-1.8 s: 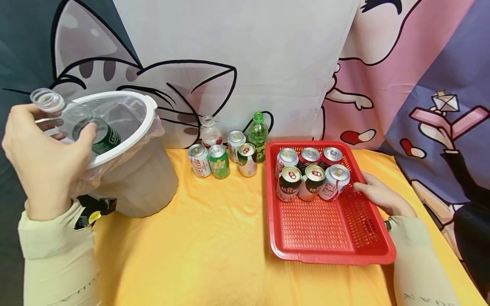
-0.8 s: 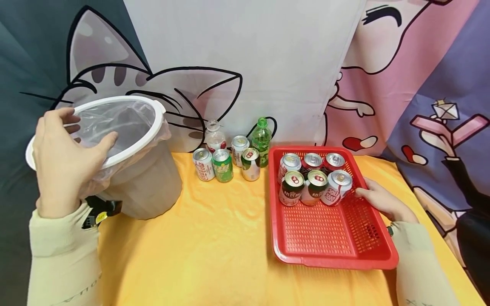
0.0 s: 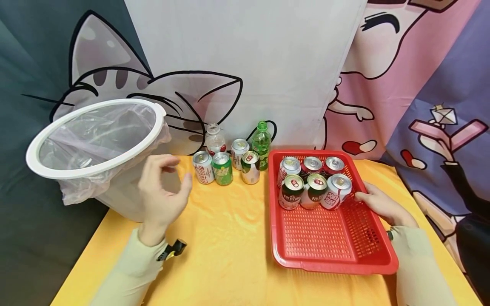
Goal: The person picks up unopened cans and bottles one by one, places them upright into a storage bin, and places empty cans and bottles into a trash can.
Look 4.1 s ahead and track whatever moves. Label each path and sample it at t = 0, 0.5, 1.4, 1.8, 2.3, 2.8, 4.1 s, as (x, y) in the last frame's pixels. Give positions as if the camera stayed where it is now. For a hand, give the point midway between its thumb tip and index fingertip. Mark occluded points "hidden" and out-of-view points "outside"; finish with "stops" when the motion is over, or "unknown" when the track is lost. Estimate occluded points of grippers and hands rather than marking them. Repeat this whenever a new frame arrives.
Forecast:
dark green and pink can: (250, 167) (250, 167) (251, 165) (250, 165) (251, 166) (252, 171) (268, 170)
left hand: (181, 165) (234, 174) (249, 164) (250, 162) (250, 165) (253, 169) (272, 169)

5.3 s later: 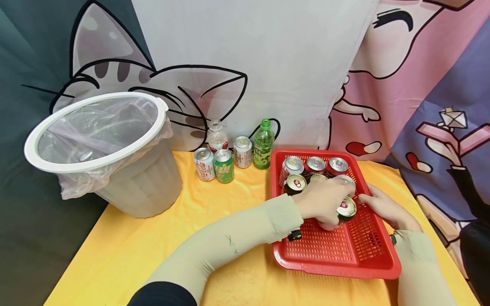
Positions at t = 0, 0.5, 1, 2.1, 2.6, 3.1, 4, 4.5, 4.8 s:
left hand: (346, 213) (353, 217) (356, 215) (316, 184) (254, 166) (210, 153) (201, 157) stops

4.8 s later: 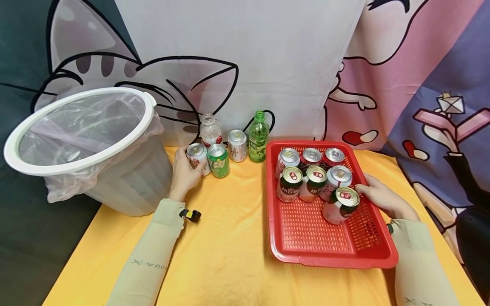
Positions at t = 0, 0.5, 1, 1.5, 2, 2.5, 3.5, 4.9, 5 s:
white can with red lettering: (198, 158) (196, 159) (196, 168) (205, 178) (230, 176) (267, 179) (321, 207) stops
left hand: (194, 154) (195, 156) (195, 167) (203, 177) (230, 175) (269, 178) (328, 205) stops

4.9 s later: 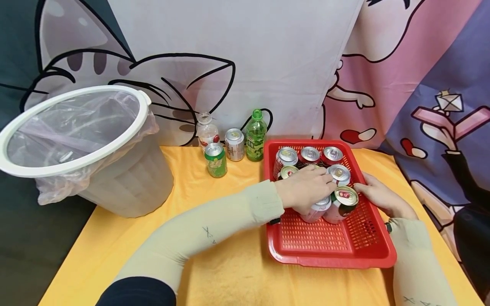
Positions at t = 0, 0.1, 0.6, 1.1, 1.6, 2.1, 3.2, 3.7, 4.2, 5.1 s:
left hand: (326, 204) (326, 203) (325, 198) (320, 197) (307, 193) (263, 177) (213, 149) (214, 154) stops

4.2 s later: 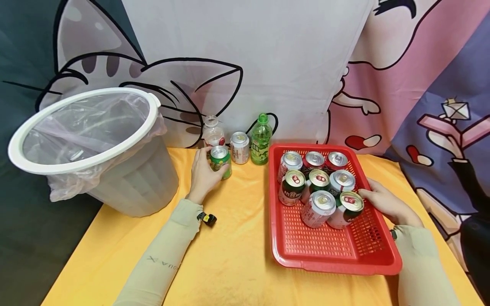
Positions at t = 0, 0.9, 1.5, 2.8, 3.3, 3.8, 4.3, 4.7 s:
green soda can: (220, 161) (221, 162) (226, 162) (260, 175) (287, 189) (296, 204) stops
left hand: (219, 156) (219, 157) (225, 157) (262, 174) (289, 189) (299, 202) (298, 205) (298, 206)

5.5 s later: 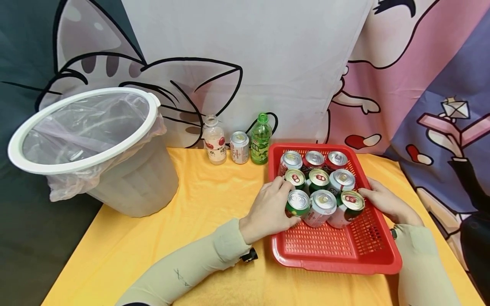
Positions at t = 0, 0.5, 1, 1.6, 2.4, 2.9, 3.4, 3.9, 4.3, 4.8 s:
clear bottle with red fruit label: (214, 140) (214, 140) (214, 140) (214, 140) (214, 139) (214, 138) (213, 138) (213, 129) (212, 118) (183, 95)
left hand: (297, 206) (298, 205) (292, 194) (245, 155) (212, 132) (212, 132) (211, 132) (212, 125) (209, 113) (176, 91)

